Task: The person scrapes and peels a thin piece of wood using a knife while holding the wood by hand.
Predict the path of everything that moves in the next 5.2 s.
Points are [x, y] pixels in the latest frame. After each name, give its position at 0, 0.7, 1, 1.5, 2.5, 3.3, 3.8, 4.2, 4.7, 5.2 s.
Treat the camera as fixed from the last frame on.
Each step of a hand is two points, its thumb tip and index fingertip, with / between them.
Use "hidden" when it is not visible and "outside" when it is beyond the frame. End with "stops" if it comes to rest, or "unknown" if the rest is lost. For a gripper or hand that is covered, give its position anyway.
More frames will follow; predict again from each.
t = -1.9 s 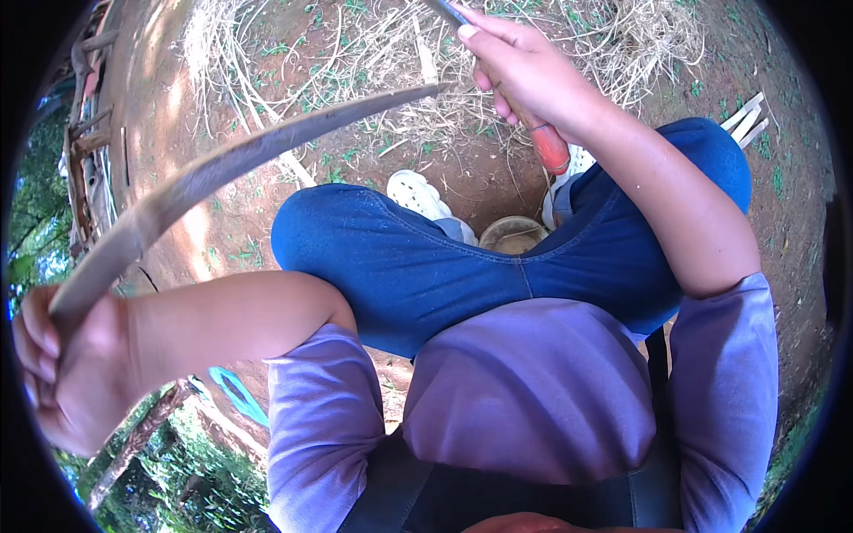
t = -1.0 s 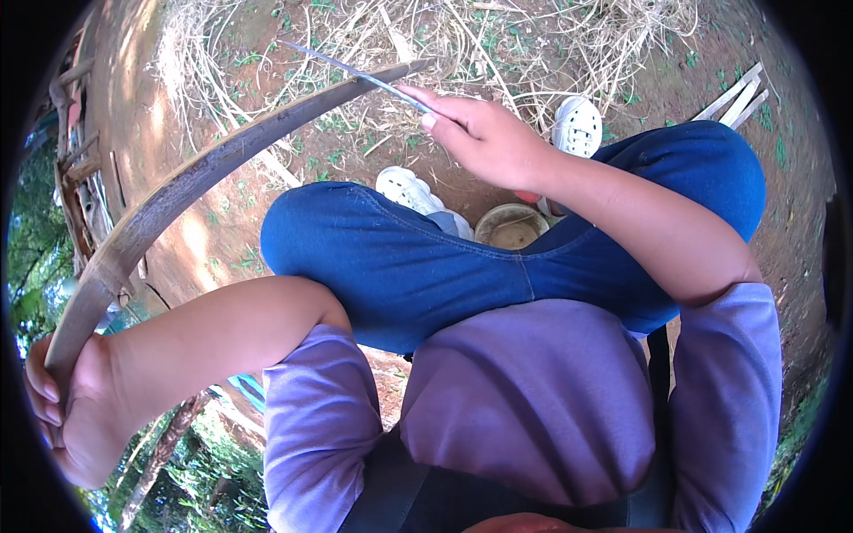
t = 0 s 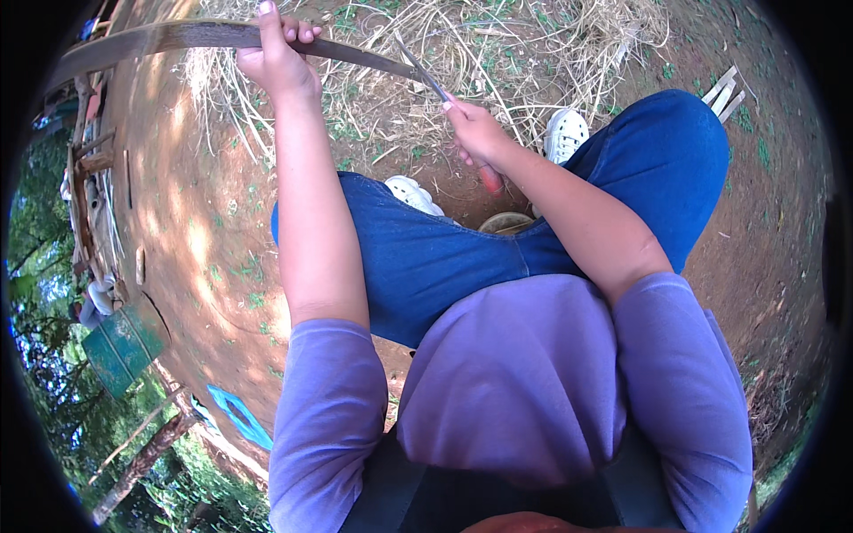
long flat bamboo strip: [233, 35] [232, 48] [233, 46] [228, 46] [231, 42] [198, 100] [200, 58] [235, 27] [256, 15] outside
knife with red handle: [448, 103] [439, 103] [437, 105] [450, 103] [467, 109] [459, 108] outside outside outside outside
left hand: [263, 8]/[274, 29] [242, 18]/[247, 32] [244, 18]/[251, 32] [243, 16]/[247, 30] [242, 18]/[245, 28] [162, 91]/[179, 91] [179, 86]/[222, 32] [207, 49]/[258, 6] [219, 33]/outside [334, 7]/outside
right hand: [443, 108]/[439, 96] [436, 110]/[433, 95] [437, 114]/[436, 98] [446, 109]/[445, 100] [459, 112]/[460, 101] [459, 112]/[459, 119] outside outside [441, 8]/[440, 2] outside

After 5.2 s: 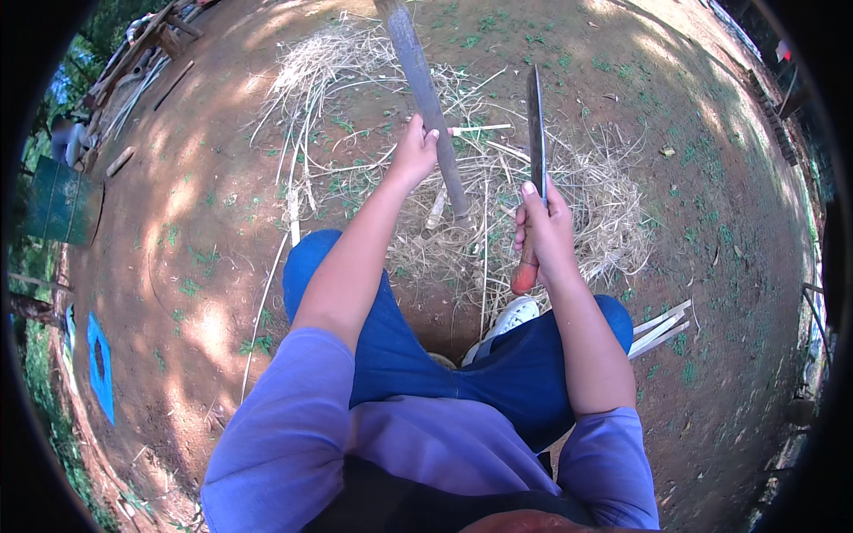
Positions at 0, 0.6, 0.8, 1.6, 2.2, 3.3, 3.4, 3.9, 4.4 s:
long flat bamboo strip: [421, 87] [408, 147] [396, 143] [404, 147] [351, 108] stops
knife with red handle: [538, 180] [543, 173] [506, 187] [487, 177] [431, 204] [418, 193] [413, 191] [439, 202] [456, 215]
left hand: [435, 130]/[435, 120] [447, 162]/[443, 149] [451, 189]/[445, 171] [357, 77]/[375, 91] [339, 80]/[352, 93] [330, 81]/[348, 91] [333, 85]/[352, 94] [334, 84]/[356, 95] [324, 82]/[352, 90]
right hand: [526, 184]/[522, 184] [509, 182]/[530, 154] [483, 200]/[497, 184] [464, 185]/[471, 185] [432, 220]/[433, 186] [421, 206]/[412, 189] [423, 205]/[412, 187] [439, 206]/[430, 194] [447, 218]/[445, 208]

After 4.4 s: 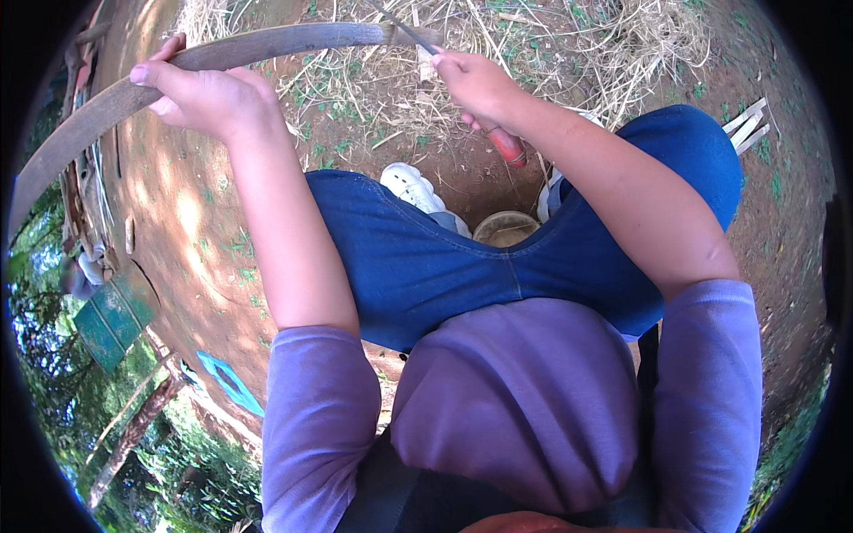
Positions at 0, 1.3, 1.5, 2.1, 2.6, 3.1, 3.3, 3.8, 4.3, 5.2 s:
long flat bamboo strip: [200, 57] [215, 59] [218, 63] [212, 75] [210, 81] [214, 77] [208, 89] [212, 91] [212, 92] [217, 81]
knife with red handle: [440, 57] [401, 72] [434, 64] [440, 64] [411, 75] [453, 61] [447, 66] [448, 64] [447, 68] [430, 67]
left hand: [131, 85]/[175, 47] [117, 101]/[167, 75] [118, 104]/[166, 77] [123, 120]/[166, 94] [142, 97]/[153, 114] [144, 92]/[159, 101] [150, 104]/[156, 120] [152, 100]/[160, 110] [155, 105]/[163, 114] [158, 94]/[155, 107]
right hand: [427, 69]/[421, 54] [401, 82]/[391, 54] [428, 72]/[425, 57] [441, 71]/[433, 58] [416, 86]/[405, 66] [446, 65]/[445, 56] [438, 72]/[440, 59] [442, 69]/[446, 60] [443, 76]/[444, 71] [429, 75]/[428, 69]

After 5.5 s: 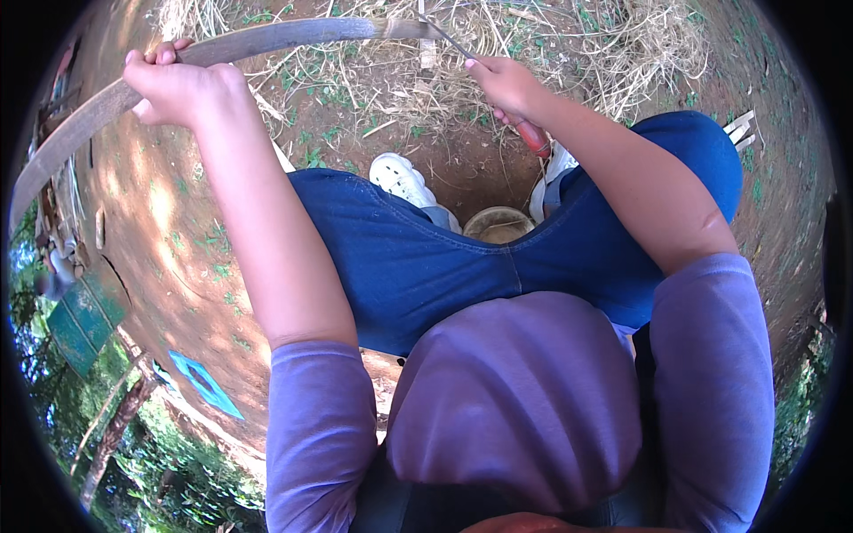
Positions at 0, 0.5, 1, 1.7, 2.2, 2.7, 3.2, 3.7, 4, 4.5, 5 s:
long flat bamboo strip: [207, 52] [164, 72] [191, 16] [198, 3] [191, 1] [150, 57] [102, 81] outside outside outside outside
knife with red handle: [475, 61] [467, 35] [440, 53] [455, 49] [500, 63] [491, 61] [503, 14] hidden hidden hidden hidden
left hand: [140, 58]/[140, 72] [81, 139]/[113, 82] [89, 89]/[148, 32] [84, 69]/[146, 16] [101, 33]/outside [150, 35]/[165, 27] [106, 93]/[131, 36] outside outside outside outside
right hand: [471, 65]/[467, 63] [450, 36]/[454, 47] [439, 61]/[427, 41] [455, 56]/[449, 49] [487, 66]/[491, 72] [484, 82]/[491, 63] [505, 17]/[510, 33] unknown

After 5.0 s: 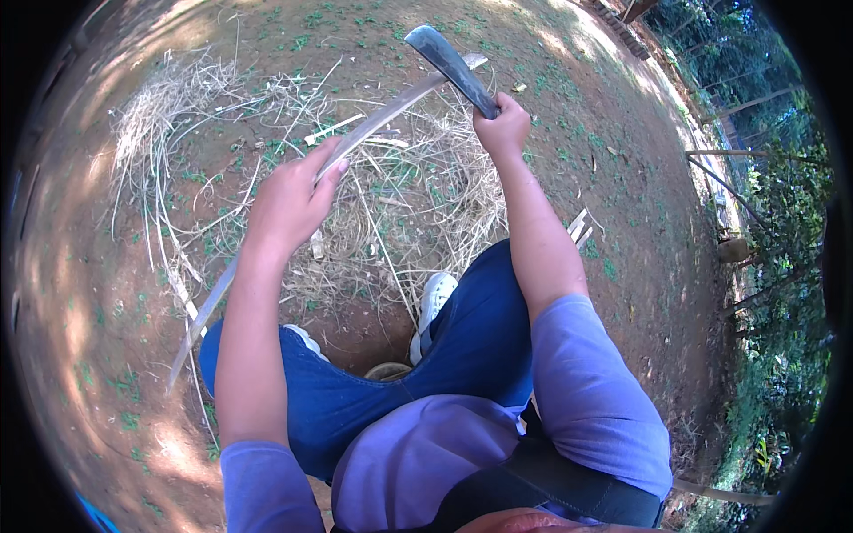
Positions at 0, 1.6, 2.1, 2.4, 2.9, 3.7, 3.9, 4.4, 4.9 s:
long flat bamboo strip: [320, 167] [309, 188] [296, 159] [310, 164] [322, 169] [294, 147] [289, 152] [295, 155] [310, 168]
knife with red handle: [471, 89] [552, 118] [446, 84] [416, 98] [443, 95] [500, 97] [486, 88] [422, 96] [436, 96]
left hand: [340, 164]/[333, 141] [309, 186]/[314, 197] [302, 152]/[313, 171] [315, 161]/[321, 180] [328, 164]/[329, 189] [307, 152]/[293, 145] [305, 153]/[288, 151] [317, 148]/[295, 128] [337, 163]/[314, 136]
right hand: [478, 107]/[487, 111] [537, 119]/[531, 129] [445, 115]/[453, 126] [429, 126]/[438, 131] [466, 120]/[475, 118] [489, 113]/[488, 127] [474, 114]/[475, 128] [431, 129]/[441, 135] [442, 123]/[454, 125]

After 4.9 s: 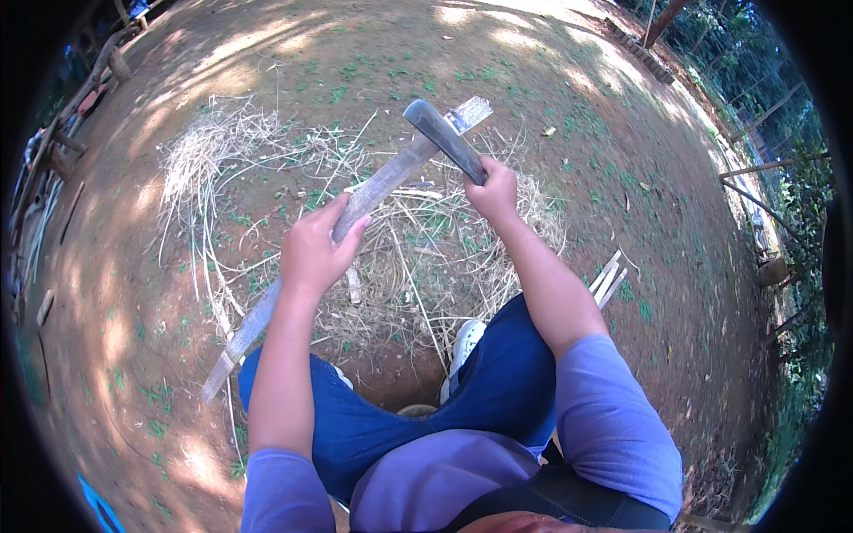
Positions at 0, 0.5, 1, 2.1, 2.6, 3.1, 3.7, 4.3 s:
long flat bamboo strip: [340, 224] [325, 240] [331, 225] [324, 209] [322, 203] [330, 216] [321, 236] [320, 209]
knife with red handle: [457, 151] [600, 182] [458, 148] [477, 142] [426, 160] [440, 155] [586, 176] [457, 137]
left hand: [364, 220]/[344, 194] [344, 242]/[334, 217] [352, 219]/[335, 198] [338, 212]/[314, 191] [338, 205]/[314, 184] [351, 213]/[331, 190] [336, 241]/[320, 212] [332, 214]/[313, 193]
right hand: [465, 177]/[476, 178] [583, 172]/[572, 182] [463, 173]/[474, 181] [474, 172]/[480, 184] [434, 193]/[444, 199] [450, 181]/[463, 186] [563, 169]/[554, 179] [451, 169]/[459, 184]

